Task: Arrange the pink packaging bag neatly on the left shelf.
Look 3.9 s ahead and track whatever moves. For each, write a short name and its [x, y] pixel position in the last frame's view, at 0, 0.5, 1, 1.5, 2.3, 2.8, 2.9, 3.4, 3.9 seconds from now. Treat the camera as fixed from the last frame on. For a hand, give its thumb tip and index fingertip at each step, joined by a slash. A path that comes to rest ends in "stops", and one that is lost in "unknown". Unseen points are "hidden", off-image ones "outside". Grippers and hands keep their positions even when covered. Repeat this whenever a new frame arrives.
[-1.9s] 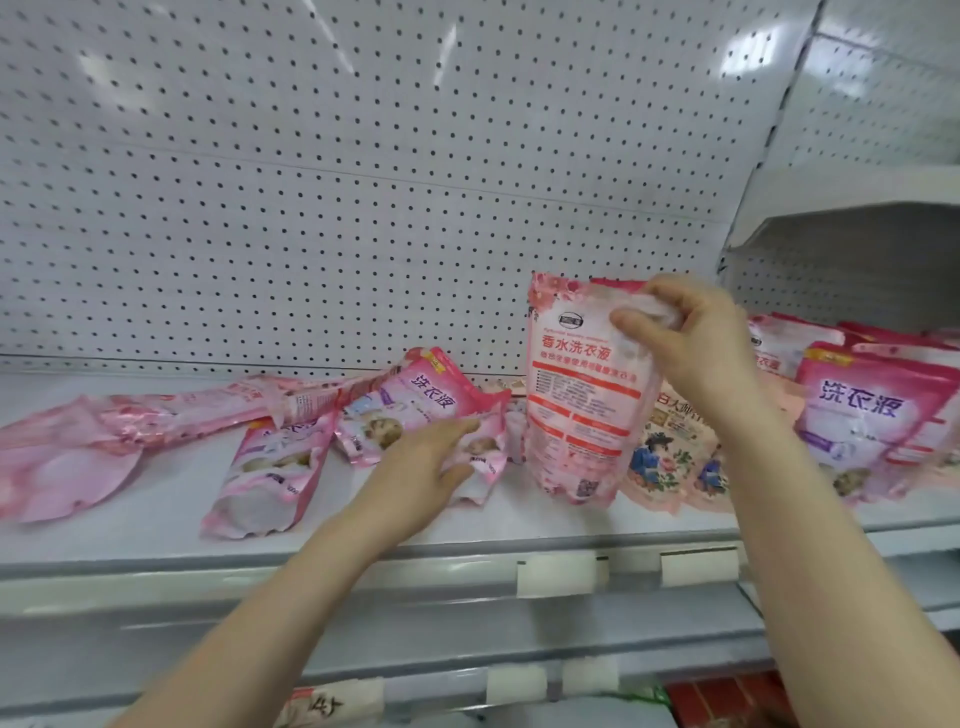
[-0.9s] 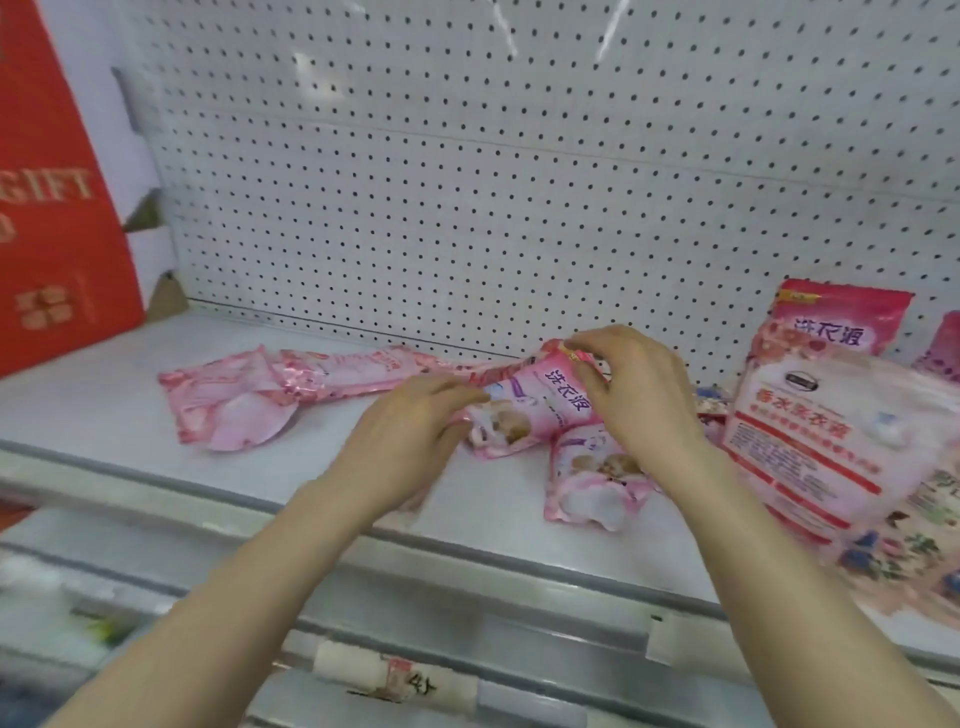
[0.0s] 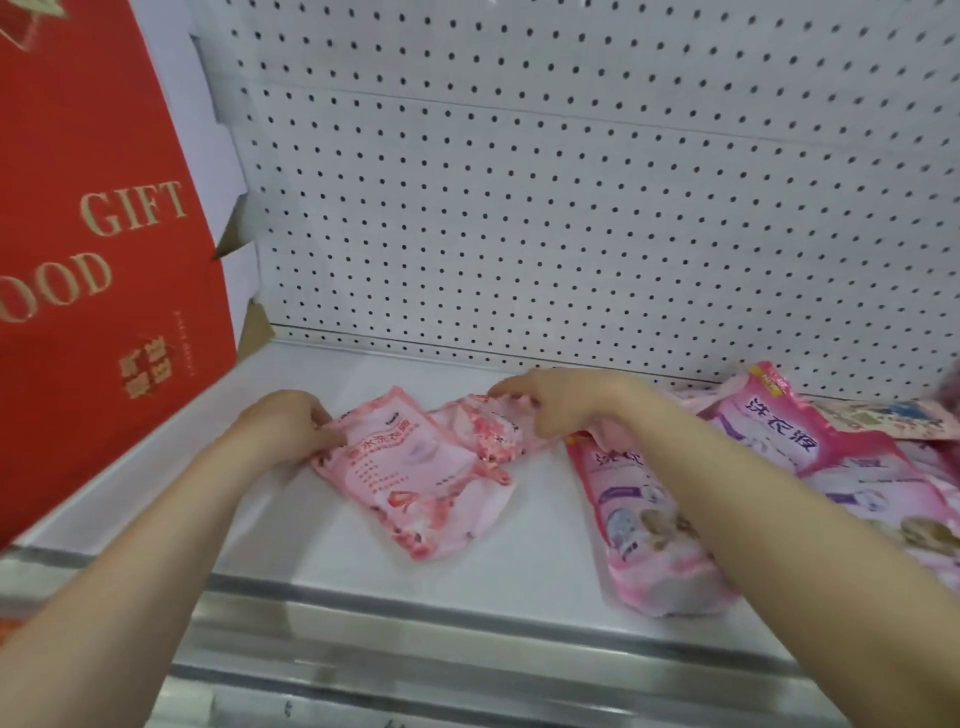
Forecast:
light pink floral detergent pouch: [413, 470] [407, 373] [401, 293] [399, 293] [405, 228] stops
light pink floral detergent pouch: [495, 425] [525, 409] [525, 335] [499, 300] [507, 307] stops
light pink floral detergent pouch: [631, 418] [631, 418] [631, 418] [631, 418] [631, 418] [616, 413] [610, 409] [598, 345] [404, 335]
hot pink baby-print detergent pouch: [765, 428] [765, 428] [765, 428] [765, 428] [765, 428] [749, 447] [741, 446] [769, 398] [639, 322]
left hand: [347, 438]/[330, 434] [351, 255]/[354, 263] [368, 201]/[373, 211] [383, 226]/[389, 221] [596, 368]/[610, 343] [727, 419]/[718, 413] [696, 394]/[705, 404] [582, 299]/[598, 290] [358, 303]/[378, 299]
right hand: [541, 424]/[494, 386] [556, 404]/[580, 393] [561, 294]/[571, 275] [530, 256]/[525, 238] [795, 379]/[795, 359] [812, 429]/[815, 407] [794, 421]/[809, 410] [790, 322]/[807, 333] [665, 236]/[678, 243]

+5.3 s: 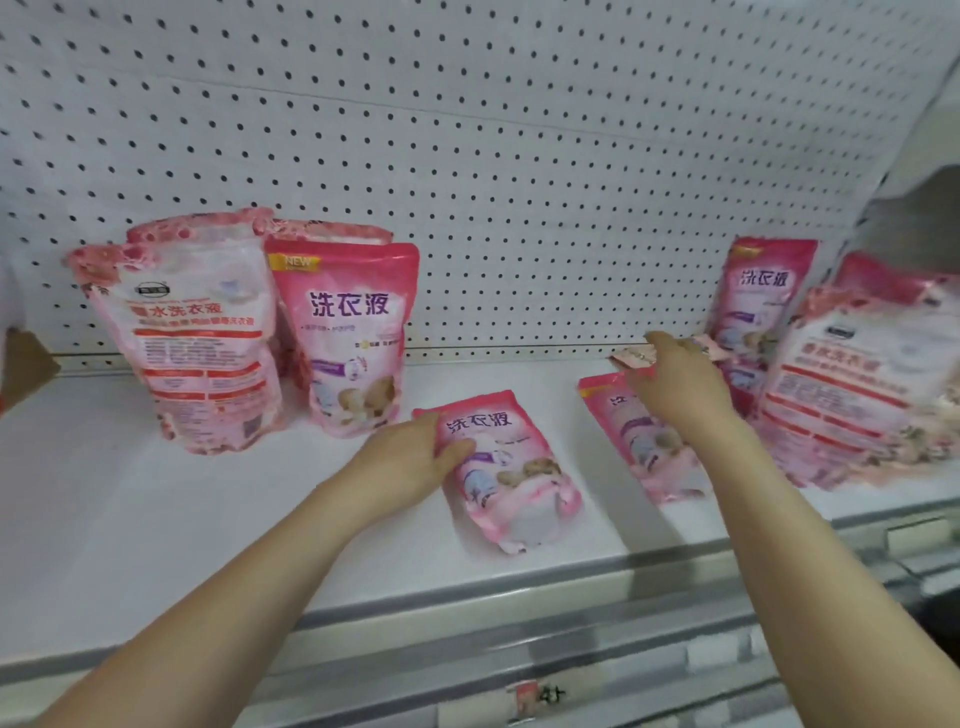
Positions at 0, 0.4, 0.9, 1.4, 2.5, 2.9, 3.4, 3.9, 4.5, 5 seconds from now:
hot pink baby-print detergent pouch: [502, 468] [515, 459] [511, 459] [380, 442] [233, 404] [252, 408] stops
hot pink baby-print detergent pouch: [642, 435] [649, 430] [649, 410] [532, 383] [405, 371] stops
small peach detergent pouch: [667, 353] [667, 353] [667, 353] [667, 353] [667, 353] [667, 353] [667, 353] [639, 366] [571, 380] [529, 378]
hot pink baby-print detergent pouch: hidden hidden [696, 396] [696, 396] [696, 396] [696, 396] [664, 402] [654, 452] [649, 446] [612, 351]
left hand: [471, 440]/[444, 423] [511, 441]/[461, 392] [509, 422]/[498, 384] [370, 382]/[334, 340] [206, 342]/[152, 302] [216, 316]/[180, 237] [621, 353]/[633, 328] [618, 384]/[614, 371] [523, 397]/[541, 386] [514, 299]/[532, 286]
right hand: [631, 375]/[652, 340] [635, 390]/[674, 351] [622, 345]/[627, 352] [542, 309]/[548, 295] [457, 306]/[458, 292] [548, 307]/[553, 290] [664, 420]/[668, 415] [681, 406]/[675, 398] [639, 396]/[650, 389] [637, 309]/[656, 292]

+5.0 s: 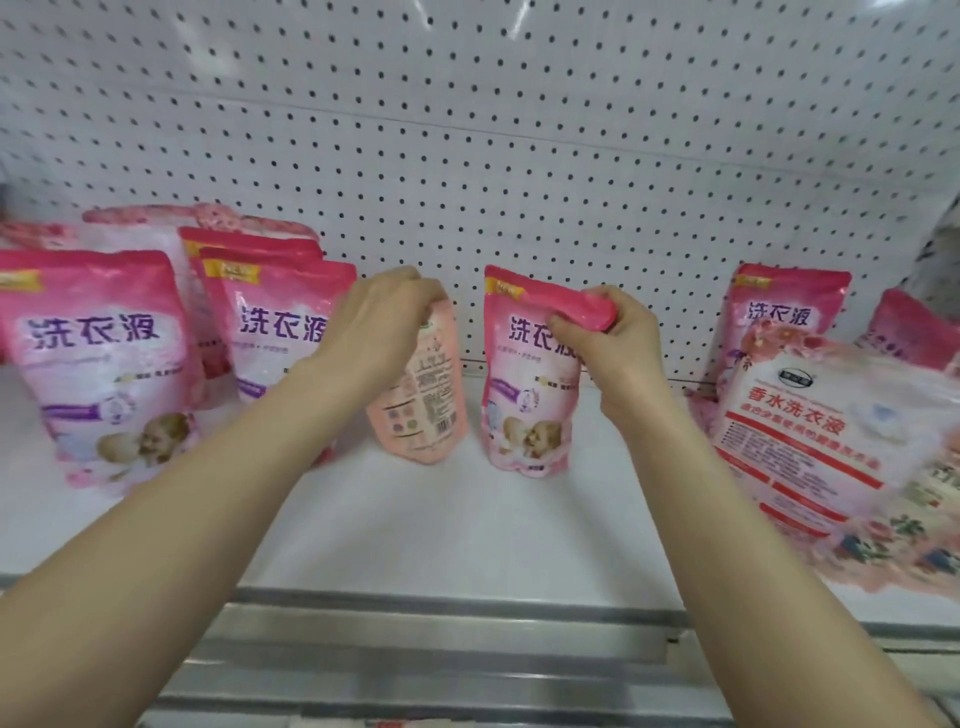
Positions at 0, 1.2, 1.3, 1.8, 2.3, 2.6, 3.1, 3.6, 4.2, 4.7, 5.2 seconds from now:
light pink floral detergent pouch: [818, 443] [777, 458] [753, 443] [549, 406] [539, 398] stops
hot pink baby-print detergent pouch: [535, 372] [493, 286] stops
small peach detergent pouch: [893, 533] [913, 506] [895, 492] [658, 411] [733, 393] [733, 393] [733, 393] [733, 393] [733, 393] [733, 393] [724, 415]
small peach detergent pouch: [942, 555] outside outside [665, 409] [655, 367] stops
hot pink baby-print detergent pouch: [722, 429] [722, 429] [722, 429] [722, 429] [722, 429] [752, 472] [751, 502] [739, 386] [740, 383] [747, 378] [747, 378]
small peach detergent pouch: hidden hidden hidden outside outside outside outside [925, 431] [903, 459] [706, 463] [616, 493]
left hand: [409, 302]/[438, 291] [812, 363]/[799, 358] [776, 357]/[762, 352] [551, 315]/[548, 304] [615, 358]/[666, 313] [716, 429]/[708, 386] [751, 443]/[734, 422] [761, 345]/[774, 322] [798, 435]/[773, 366] [704, 483]/[686, 441] [613, 515]/[578, 465]
right hand: [549, 326]/[568, 308] [934, 433]/[928, 418] [919, 423]/[911, 414] [623, 332]/[610, 332] [727, 374]/[724, 373] [745, 463]/[747, 495] outside [926, 351]/[921, 358] [924, 419]/[908, 389] [752, 396]/[734, 376] [686, 380]/[674, 388]

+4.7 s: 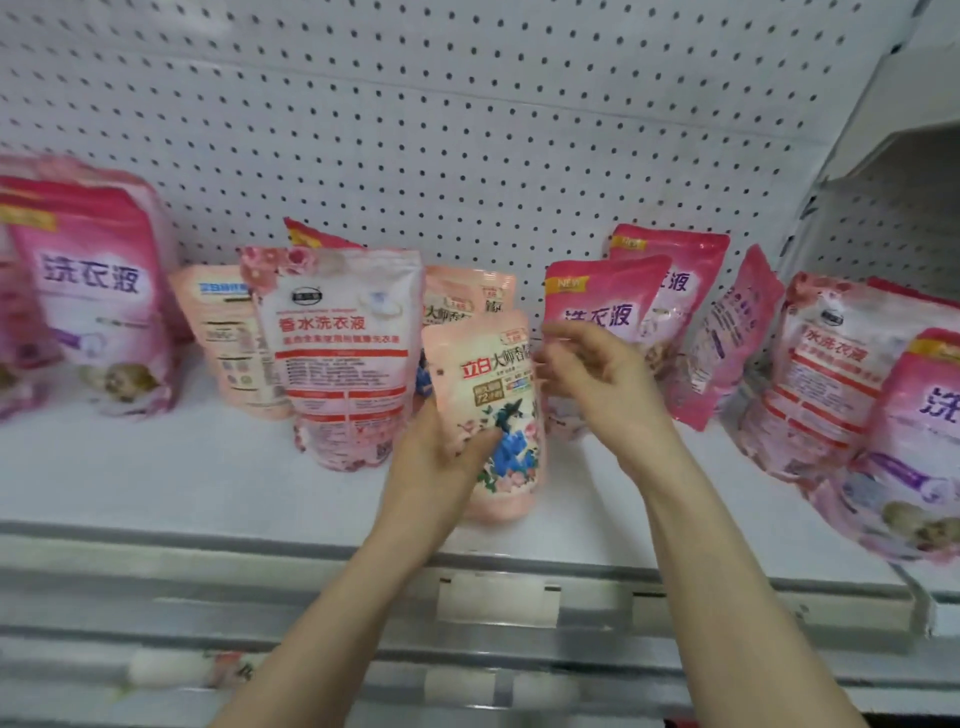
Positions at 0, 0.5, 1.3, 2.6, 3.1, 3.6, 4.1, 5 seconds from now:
small peach detergent pouch: [450, 297] [482, 362] [68, 577] outside outside outside outside outside
small peach detergent pouch: [489, 413] [397, 440] [41, 513] outside outside outside outside outside
left hand: [494, 433]/[483, 392] [391, 461]/[367, 413] [5, 524]/[36, 486] outside outside outside outside outside
right hand: [550, 347]/[541, 328] [507, 334]/[493, 341] [290, 474]/[261, 486] outside outside outside outside outside

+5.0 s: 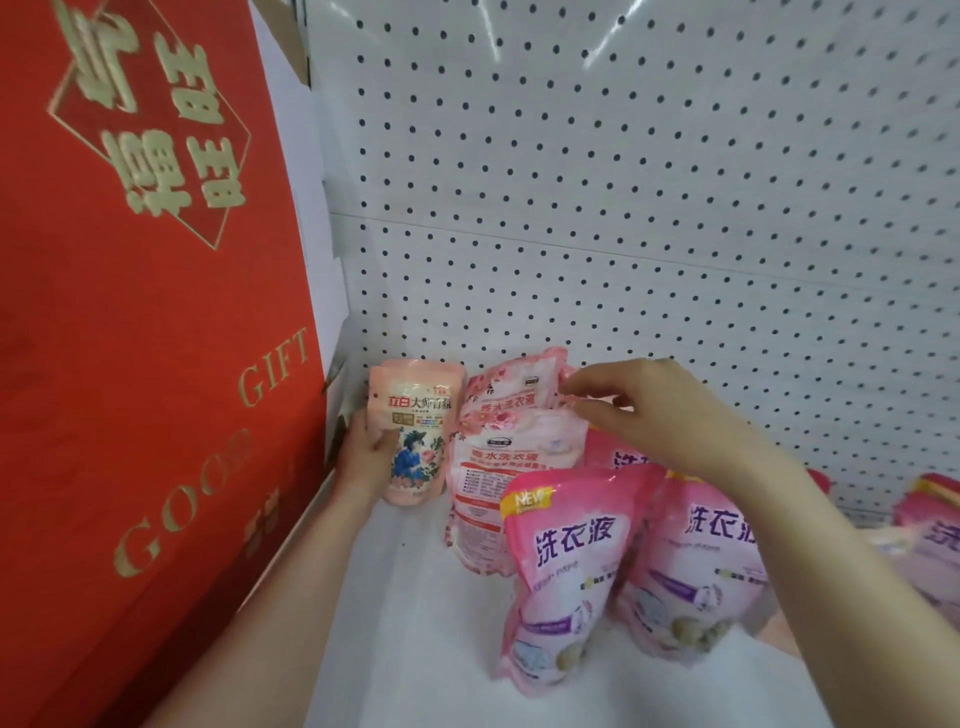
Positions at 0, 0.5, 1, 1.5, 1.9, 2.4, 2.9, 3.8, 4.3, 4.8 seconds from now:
light pink floral detergent pouch: [513, 384] [513, 384] [513, 384] [513, 384] [513, 384] [513, 384] [513, 384] [498, 384] [583, 391] hidden
light pink floral detergent pouch: [633, 393] [633, 393] [633, 393] [633, 393] [633, 393] [633, 393] [602, 460] [550, 510] [550, 510] [578, 476]
light pink floral detergent pouch: [502, 480] [502, 480] [502, 480] [502, 480] [502, 480] [514, 491] [438, 528] [406, 528] [411, 523] [409, 517]
hot pink baby-print detergent pouch: [622, 455] [622, 455] [622, 455] [622, 455] [622, 455] [702, 478] [767, 450] stops
hot pink baby-print detergent pouch: [567, 573] [567, 573] [582, 574] [747, 569] [744, 561] [755, 569] stops
hot pink baby-print detergent pouch: [702, 567] [697, 559] [744, 574] [852, 601] [883, 488] stops
left hand: [389, 433]/[380, 414] [466, 484]/[470, 458] [579, 634]/[565, 557] [742, 623]/[717, 544] [732, 641]/[710, 559] [508, 505]/[462, 453] [425, 537]/[424, 520] [398, 540]/[393, 513] stops
right hand: [579, 400]/[559, 391] [686, 449]/[669, 423] [779, 494]/[790, 492] [938, 523]/[921, 525] [780, 424]/[777, 397] [775, 423]/[748, 416] [604, 383]/[604, 352] [540, 374]/[525, 349] [595, 370]/[599, 368] [589, 424]/[633, 422]

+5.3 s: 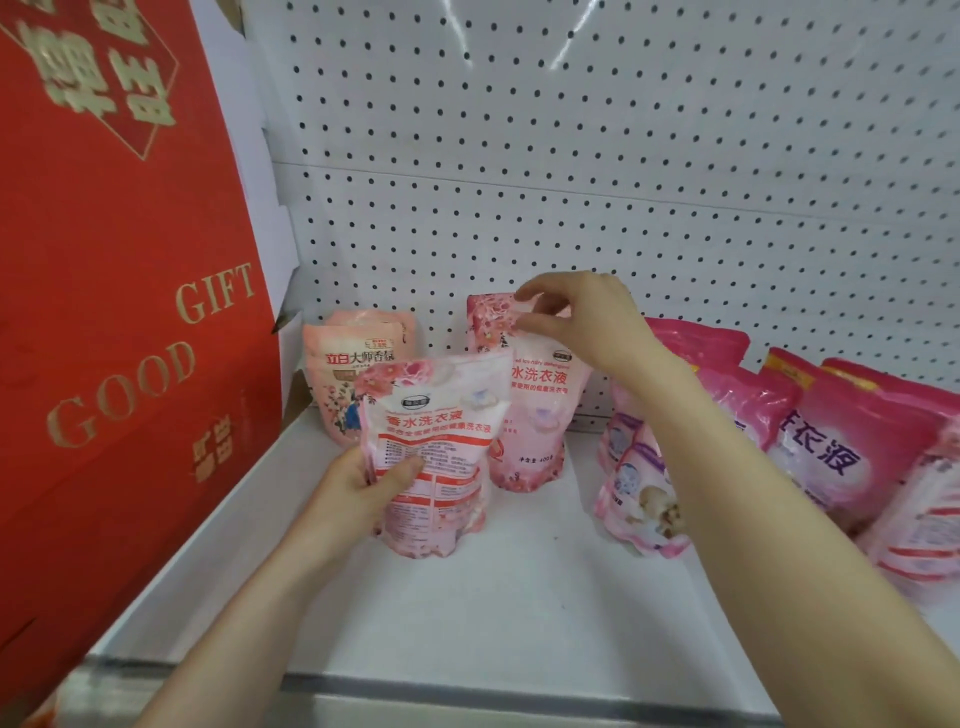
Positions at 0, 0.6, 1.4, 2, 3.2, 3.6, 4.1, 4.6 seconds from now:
light pink floral detergent pouch: [922, 518] [922, 518] [922, 518] outside outside stops
light pink floral detergent pouch: [535, 398] [517, 323] stops
light pink floral detergent pouch: [437, 453] [515, 441] [531, 433] stops
hot pink baby-print detergent pouch: [690, 348] [690, 348] [690, 348] [690, 348] [706, 400] [675, 402] [664, 393] [705, 394]
hot pink baby-print detergent pouch: [675, 465] [675, 465] [675, 465] [704, 450] [733, 584] [700, 605] stops
left hand: [417, 457]/[427, 443] [512, 522]/[488, 446] [514, 479]/[486, 422] [711, 512]/[652, 420] [712, 575]/[694, 531] [669, 609]/[669, 565] [674, 609]/[663, 569] [672, 613]/[656, 565]
right hand: [515, 320]/[518, 303] [524, 357]/[546, 377] [780, 423]/[784, 375] [867, 396]/[883, 384] [724, 378]/[730, 358] [651, 411]/[648, 415] [660, 376]/[665, 351] [711, 333]/[697, 334]

